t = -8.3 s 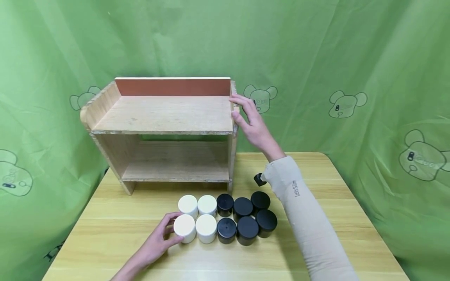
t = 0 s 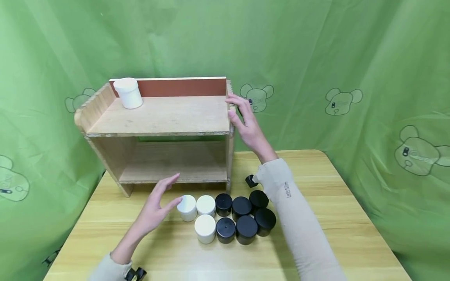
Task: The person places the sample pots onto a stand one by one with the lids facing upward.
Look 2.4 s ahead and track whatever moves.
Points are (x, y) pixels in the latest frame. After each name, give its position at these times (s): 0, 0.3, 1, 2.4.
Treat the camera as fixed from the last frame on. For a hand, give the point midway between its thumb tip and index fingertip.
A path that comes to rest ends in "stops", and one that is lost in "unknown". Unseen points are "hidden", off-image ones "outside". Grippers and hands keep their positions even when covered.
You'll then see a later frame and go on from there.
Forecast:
left hand: (192, 186) (198, 196) (201, 202) (198, 199)

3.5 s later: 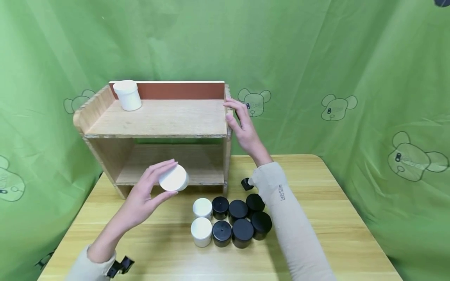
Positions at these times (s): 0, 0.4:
white sample pot: (174, 179) (167, 161)
left hand: (187, 179) (180, 163)

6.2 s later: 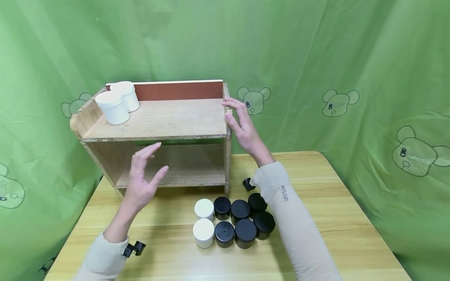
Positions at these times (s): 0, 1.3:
left hand: (176, 156) (211, 198)

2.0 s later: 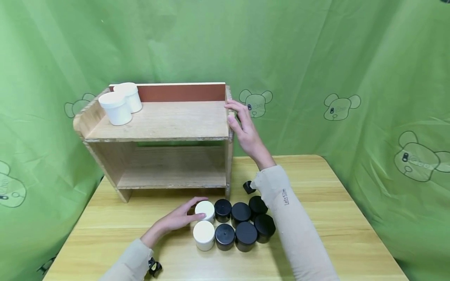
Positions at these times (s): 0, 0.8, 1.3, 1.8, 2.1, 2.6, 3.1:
white sample pot: (205, 212) (200, 209) (199, 208) (195, 202) (192, 195) (182, 174) (165, 142)
left hand: (217, 205) (212, 205) (211, 204) (207, 198) (204, 191) (194, 170) (174, 139)

